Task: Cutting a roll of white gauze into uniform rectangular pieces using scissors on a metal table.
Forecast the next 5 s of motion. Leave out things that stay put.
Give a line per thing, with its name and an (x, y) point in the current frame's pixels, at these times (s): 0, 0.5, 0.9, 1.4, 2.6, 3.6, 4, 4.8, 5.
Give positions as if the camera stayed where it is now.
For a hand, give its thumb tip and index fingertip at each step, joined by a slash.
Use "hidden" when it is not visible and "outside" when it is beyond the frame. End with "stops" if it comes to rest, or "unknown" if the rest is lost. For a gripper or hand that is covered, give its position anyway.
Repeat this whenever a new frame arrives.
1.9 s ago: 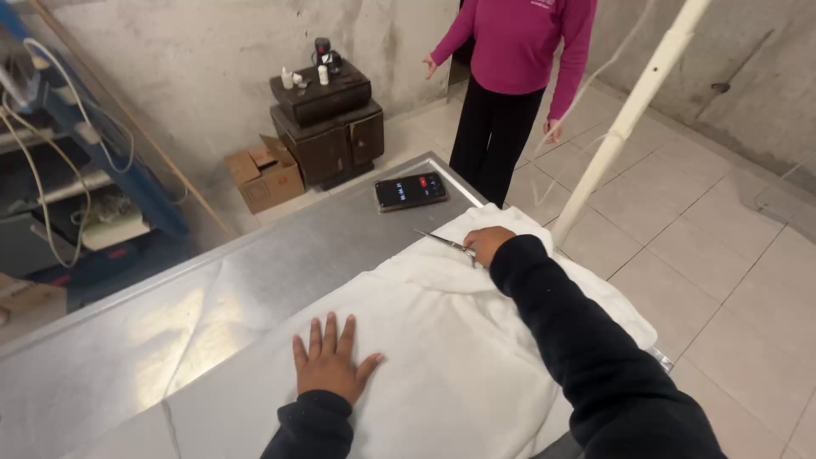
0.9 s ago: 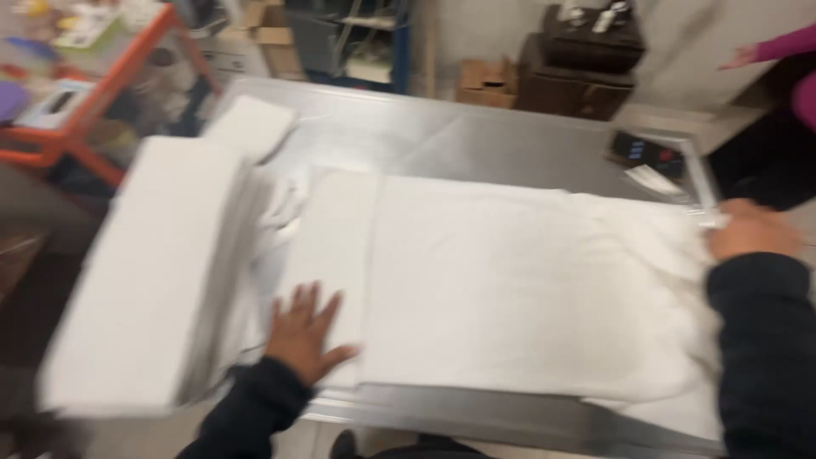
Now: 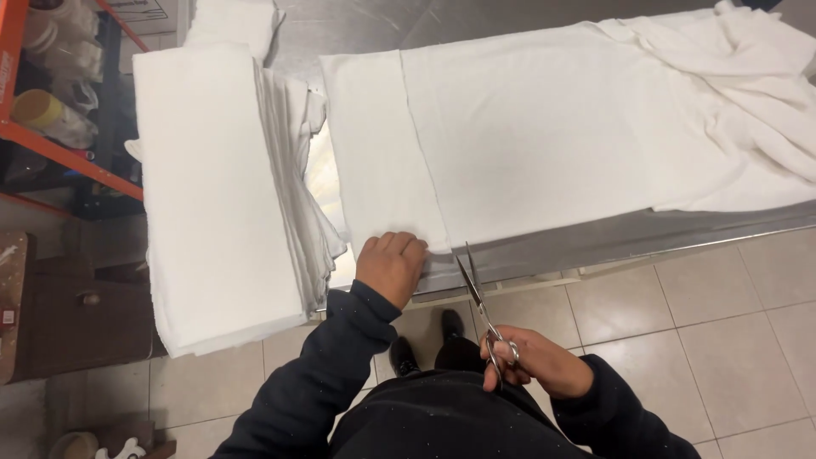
steel scissors: (479, 303) (474, 283) (469, 278) (467, 275) (460, 268) (462, 258) (462, 248) (457, 223) (455, 220)
long white gauze sheet: (567, 128) (567, 128) (567, 128) (567, 128) (555, 140) (553, 137) (554, 138) (561, 144) (560, 143)
rectangular white gauze piece: (379, 153) (391, 162) (385, 160) (385, 163) (379, 168) (380, 166) (381, 168) (388, 171) (388, 171)
left hand: (423, 255)/(422, 246) (362, 251)/(361, 237) (398, 278)/(392, 259) (431, 277)/(450, 279) (428, 243)/(453, 246) (427, 241)/(459, 244) (429, 243)/(466, 255) (434, 248)/(462, 259) (433, 246)/(459, 251)
right hand: (496, 341)/(489, 357) (479, 305)/(463, 321) (477, 305)/(461, 321) (478, 297)/(470, 323) (466, 289)/(466, 316) (470, 277)/(468, 310) (467, 258)/(468, 289) (461, 235)/(469, 269) (458, 232)/(468, 264)

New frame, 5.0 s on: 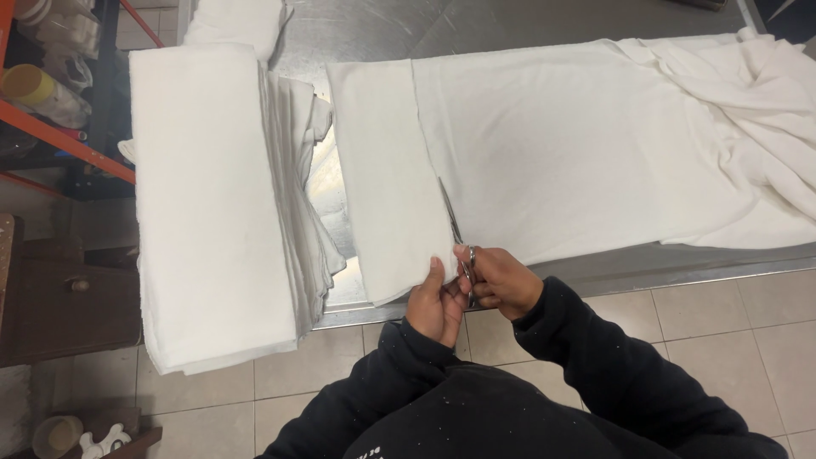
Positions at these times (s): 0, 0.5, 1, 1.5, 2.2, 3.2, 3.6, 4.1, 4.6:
steel scissors: (456, 233) (452, 218) (452, 206) (452, 194) (449, 187) (435, 152) (424, 131) (416, 117) (412, 100)
long white gauze sheet: (567, 150) (567, 149) (570, 149) (577, 149) (577, 149) (576, 147) (579, 146) (585, 149) (592, 155)
rectangular white gauze piece: (389, 179) (388, 183) (392, 183) (395, 184) (394, 186) (395, 185) (394, 187) (395, 191) (402, 190)
left hand: (432, 258)/(459, 263) (433, 263)/(458, 261) (435, 265)/(458, 257) (438, 266)/(461, 261) (436, 268)/(459, 263) (437, 268)/(458, 263) (436, 269)/(460, 269) stops
right hand: (459, 246)/(467, 279) (457, 229)/(461, 262) (452, 216)/(457, 251) (448, 206)/(451, 238) (444, 199)/(453, 226) (431, 164)/(438, 191) (425, 143)/(425, 178) (422, 130)/(429, 160) (424, 113)/(433, 144)

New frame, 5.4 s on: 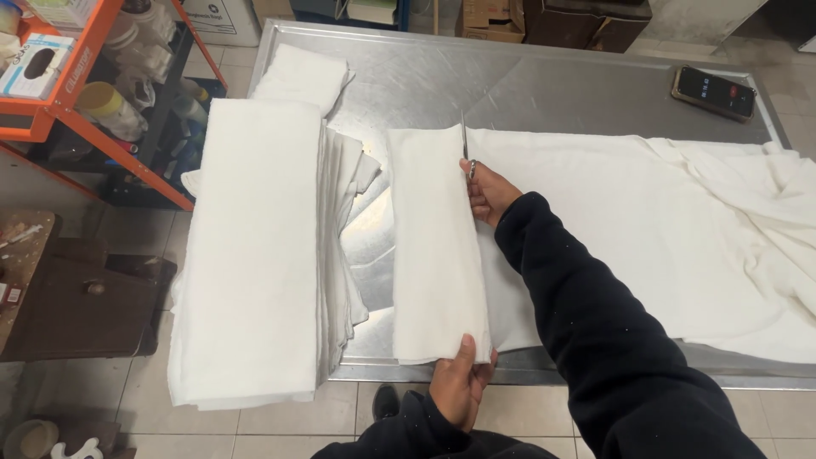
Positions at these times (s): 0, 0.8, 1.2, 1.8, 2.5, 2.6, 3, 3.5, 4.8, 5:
steel scissors: (465, 150) (476, 157) (647, 220) (658, 258) stops
rectangular white gauze piece: (436, 245) (437, 249) (433, 247) (454, 266) (342, 273) (308, 272) (273, 284) (538, 341) (475, 235) (471, 232)
rectangular white gauze piece: hidden hidden hidden hidden hidden hidden (259, 143) (242, 203) stops
left hand: (462, 335)/(480, 334) (459, 339)/(482, 344) (424, 342)/(404, 335) (435, 353)/(416, 342) (310, 406)/(284, 400) (297, 380)/(252, 373) (269, 390)/(201, 367) (370, 382)/(361, 354) (459, 332)/(427, 304) (460, 331)/(430, 304)
right hand: (463, 157)/(464, 185) (472, 162)/(473, 178) (646, 249)/(663, 242) (439, 158)/(445, 122) (346, 95)/(353, 78) (320, 117)/(322, 107) (297, 129)/(297, 130) (583, 211)/(603, 176) (456, 127)/(460, 123) (456, 122)/(458, 118)

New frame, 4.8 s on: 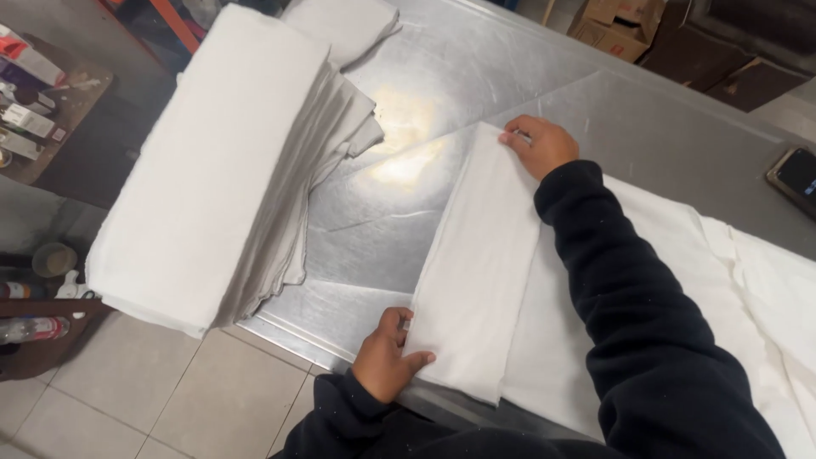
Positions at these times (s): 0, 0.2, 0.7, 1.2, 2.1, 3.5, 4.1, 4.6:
long white gauze sheet: (708, 306) (708, 306) (708, 306) (708, 306) (663, 309) (661, 329) (668, 328) (667, 325)
rectangular white gauze piece: (478, 261) (474, 258) (474, 247) (473, 220) stops
left hand: (430, 357)/(409, 316) (429, 357)/(409, 317) (421, 338)/(397, 296) (467, 344)/(473, 268) (468, 299)/(470, 238) (561, 224)/(568, 190) stops
right hand: (501, 136)/(509, 132) (502, 130)/(508, 127) (538, 109)/(541, 98) (454, 187)/(464, 147) (678, 215)/(680, 210) (783, 437)/(753, 407) (746, 382)/(746, 382) outside

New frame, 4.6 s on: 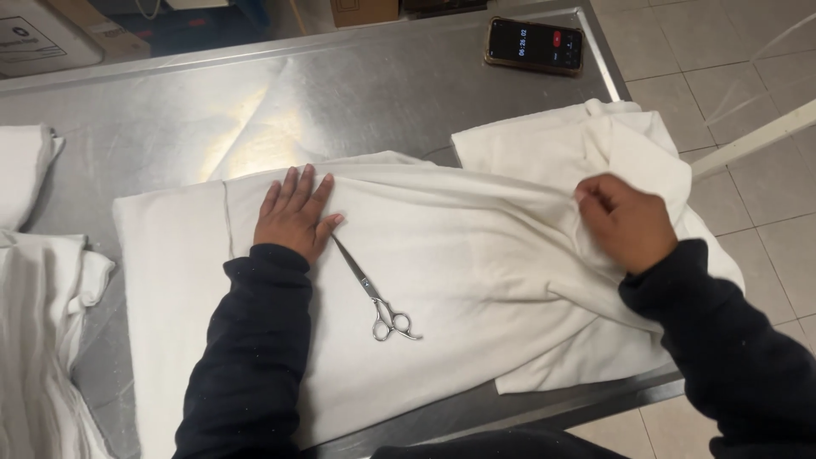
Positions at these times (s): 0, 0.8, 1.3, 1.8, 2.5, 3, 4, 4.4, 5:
long white gauze sheet: (440, 274) (442, 268) (449, 266) (450, 259) (447, 265) (453, 267) (525, 277) (536, 275) (543, 291)
left hand: (341, 215)/(327, 174) (337, 214)/(327, 178) (373, 162)/(379, 158) (406, 173)/(402, 172) (408, 168)/(411, 160) (432, 168)/(424, 144) (469, 141)/(462, 140) (484, 154)/(472, 144) (584, 177)/(589, 162)
right hand: (580, 197)/(581, 192) (561, 126)/(581, 116) (570, 130)/(574, 129) (566, 167)/(574, 162) (581, 153)/(581, 146) (565, 151)/(575, 144) (614, 374)/(593, 362) (597, 418)/(587, 400) (698, 365)/(736, 363)

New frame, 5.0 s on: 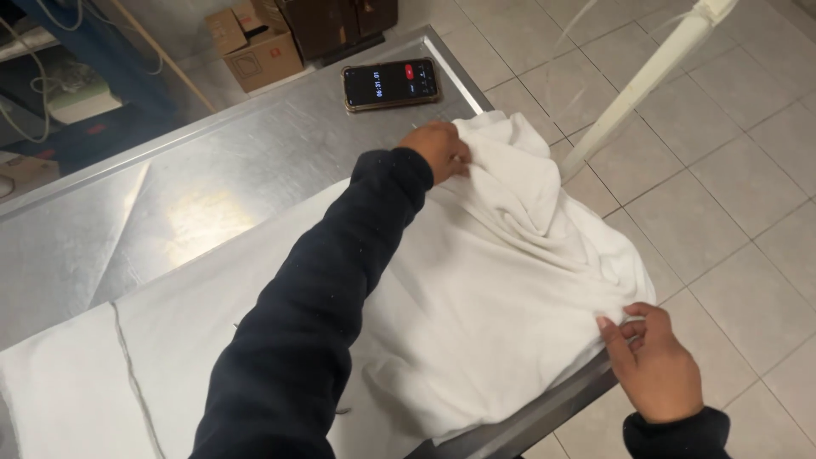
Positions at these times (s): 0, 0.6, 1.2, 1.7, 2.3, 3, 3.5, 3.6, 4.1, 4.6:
long white gauze sheet: (427, 306) (434, 305) (430, 291) (429, 293) (433, 277) (437, 274) (447, 279) (449, 285) (422, 306) (408, 297)
left hand: (462, 176)/(463, 161) (422, 101)/(417, 82) (429, 150)/(422, 139) (424, 140)/(444, 128) (425, 142)/(424, 136) (430, 120)/(422, 127) (441, 113)/(439, 127) (442, 130)/(428, 140) (442, 117)/(437, 118) (413, 136)/(412, 103)
right hand: (602, 325)/(636, 312) (618, 334)/(645, 330) (685, 322)/(673, 316) (648, 313)/(634, 305) (612, 323)/(622, 313) (625, 326)/(623, 314) (628, 324)/(622, 321) (609, 337)/(604, 338) (631, 339)/(659, 322) (620, 325)/(606, 307)

